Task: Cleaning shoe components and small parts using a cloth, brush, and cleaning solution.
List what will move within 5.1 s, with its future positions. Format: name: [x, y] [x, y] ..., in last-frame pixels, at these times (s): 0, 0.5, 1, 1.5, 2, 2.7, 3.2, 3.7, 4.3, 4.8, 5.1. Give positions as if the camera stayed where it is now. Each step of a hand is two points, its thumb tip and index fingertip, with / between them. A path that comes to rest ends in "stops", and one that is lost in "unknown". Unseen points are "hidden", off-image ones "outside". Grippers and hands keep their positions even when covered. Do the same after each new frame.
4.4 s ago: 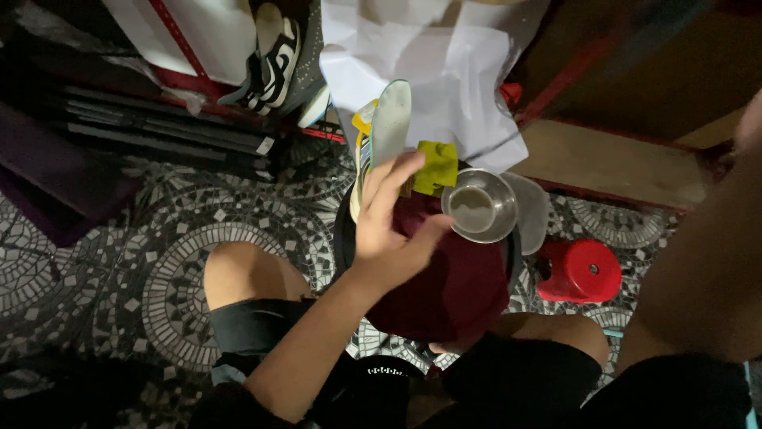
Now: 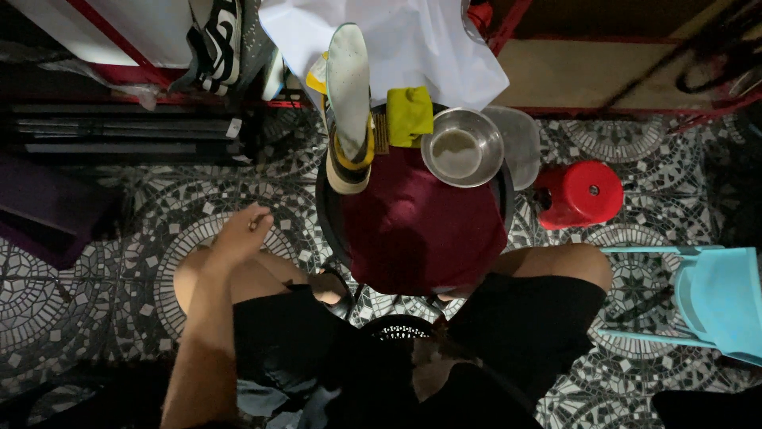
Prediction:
black shoelaces: hidden hidden [521, 100] [459, 138] [451, 145] [452, 150] [446, 147] stops
left hand: [272, 215]/[266, 209] [279, 228]/[272, 225] stops

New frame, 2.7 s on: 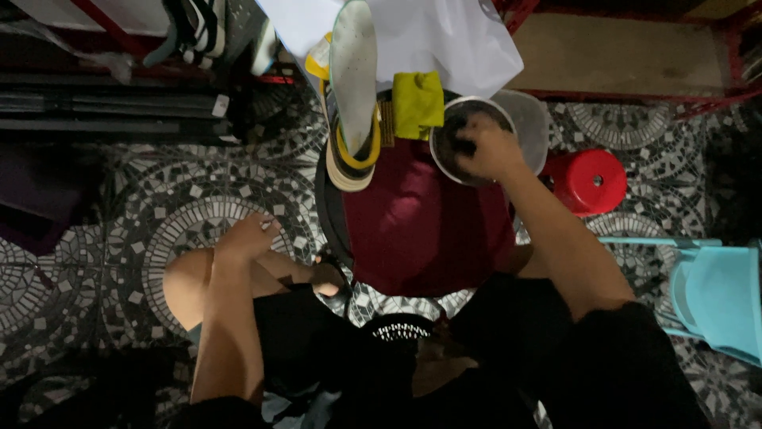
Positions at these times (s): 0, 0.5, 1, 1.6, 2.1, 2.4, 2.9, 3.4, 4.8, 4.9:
black shoelaces: [462, 141] [455, 137] [456, 141] [456, 140] [455, 144] [454, 143] [469, 133] [455, 142] [477, 123] [478, 121]
right hand: [460, 158]/[456, 136] [456, 150]/[461, 126] [452, 147]/[452, 143] [458, 136]/[465, 131] [454, 164]/[454, 118] [449, 144]/[454, 137] [454, 130]/[467, 123] [459, 148]/[456, 132] [455, 124]/[463, 125] [467, 113]/[479, 123]

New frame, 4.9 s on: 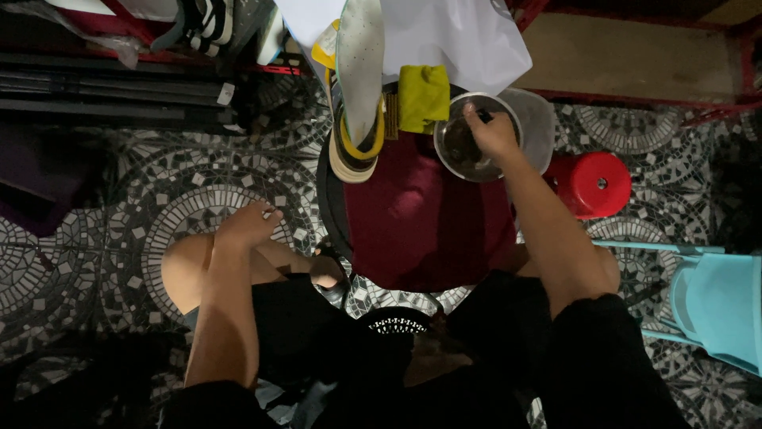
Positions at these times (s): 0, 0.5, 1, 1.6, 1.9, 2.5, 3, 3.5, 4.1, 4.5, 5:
round steel bowl: [477, 137] [477, 137] [477, 137] [477, 137] [477, 137] [477, 137] [477, 137] [477, 137] [477, 135] [485, 156] [435, 203]
black shoelaces: [483, 117] [479, 115] [478, 121] [479, 119] [473, 120] [460, 136] [477, 124] [458, 136] [468, 141] [476, 160] [421, 204]
left hand: [278, 210]/[265, 208] [346, 213]/[340, 211] [427, 224]/[427, 206] [434, 214]/[433, 191] [432, 215]/[433, 188] [432, 215]/[433, 188] [431, 214]/[432, 188] [432, 215]/[432, 189] [454, 150]/[426, 141] [455, 165]/[446, 161] [405, 204]/[383, 174]
right hand: [472, 108]/[484, 119] [469, 111]/[462, 117] [470, 101]/[463, 136] [469, 100]/[463, 133] [462, 109]/[461, 125] [460, 147]/[459, 123] [471, 116]/[478, 138] [461, 154]/[460, 118] [456, 147]/[470, 123] [472, 185]/[478, 140] [433, 197]/[423, 189]

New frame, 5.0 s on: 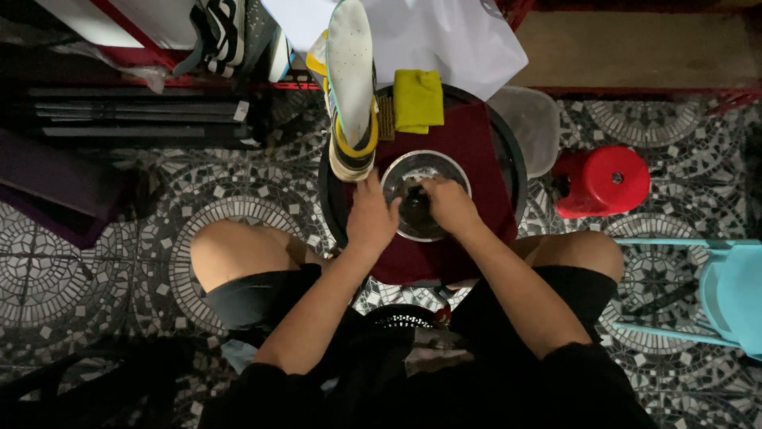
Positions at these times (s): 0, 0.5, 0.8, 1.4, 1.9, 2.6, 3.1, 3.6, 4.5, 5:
black shoelaces: [417, 199] [430, 195] [433, 185] [438, 196] [428, 202] [414, 192] [426, 194] [417, 186] [418, 192] [413, 193]
left hand: [395, 196]/[374, 168] [419, 197]/[424, 172] [422, 193]/[420, 177] [433, 214]/[436, 168] [428, 211]/[422, 203] [397, 165]/[415, 175] [419, 154]/[418, 175] [396, 150]/[429, 161] [405, 172]/[416, 184] [405, 164]/[422, 173]
right hand: [428, 192]/[418, 185] [432, 191]/[424, 186] [438, 185]/[427, 173] [440, 147]/[424, 164] [445, 142]/[434, 182] [418, 175]/[401, 174] [438, 170]/[418, 198] [417, 179]/[415, 172] [425, 173]/[417, 198] [412, 185]/[398, 171]

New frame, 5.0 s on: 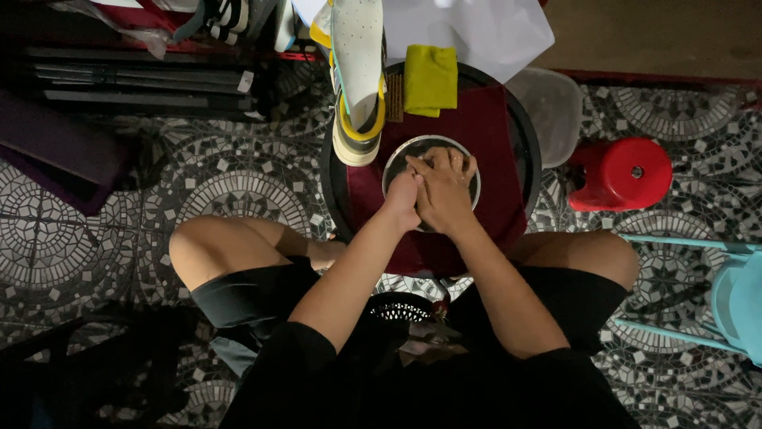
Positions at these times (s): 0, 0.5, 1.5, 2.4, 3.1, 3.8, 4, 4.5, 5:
black shoelaces: [420, 182] [438, 188] [450, 184] [441, 180] [435, 182] [433, 184] [431, 183] [433, 168] [447, 164]
left hand: [414, 151]/[432, 161] [437, 147]/[442, 161] [448, 158]/[444, 159] [408, 158]/[428, 159] [421, 182]/[424, 170] [421, 207]/[421, 174] [415, 200]/[421, 165] [428, 177]/[437, 170] [412, 159]/[434, 169]
right hand: [420, 174]/[406, 158] [487, 165]/[433, 140] [466, 145]/[427, 151] [468, 142]/[446, 176] [435, 182]/[429, 163] [425, 193]/[432, 168] [434, 191]/[430, 162] [434, 169]/[436, 173] [437, 156]/[435, 152]

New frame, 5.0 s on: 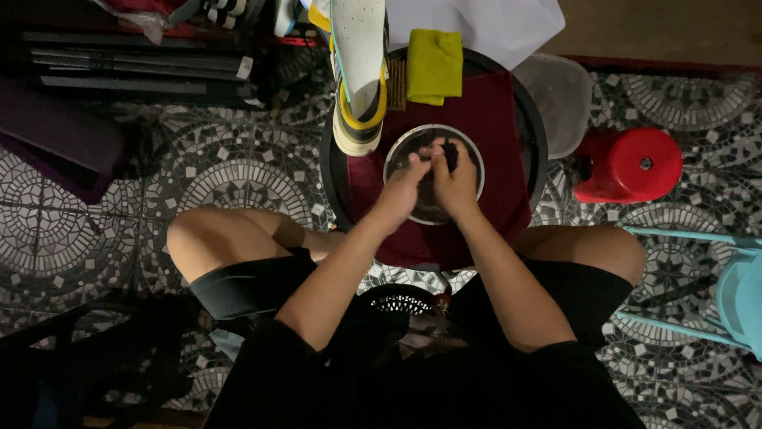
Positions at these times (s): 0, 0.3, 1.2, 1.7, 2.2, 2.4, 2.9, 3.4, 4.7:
black shoelaces: [449, 156] [442, 155] [418, 175] [428, 172] [431, 174] [428, 172] [458, 159] [440, 163] [432, 168]
left hand: [412, 151]/[435, 161] [395, 145]/[417, 153] [415, 131]/[427, 148] [436, 155]/[441, 179] [433, 145]/[446, 164] [430, 135]/[441, 148] [408, 142]/[432, 171] [390, 128]/[415, 144] [426, 125]/[444, 151]
right hand: [438, 148]/[436, 143] [436, 157]/[432, 152] [426, 169]/[408, 149] [503, 138]/[442, 131] [448, 141]/[425, 137] [419, 177]/[420, 134] [441, 147]/[433, 146] [449, 129]/[432, 171] [440, 133]/[420, 132]

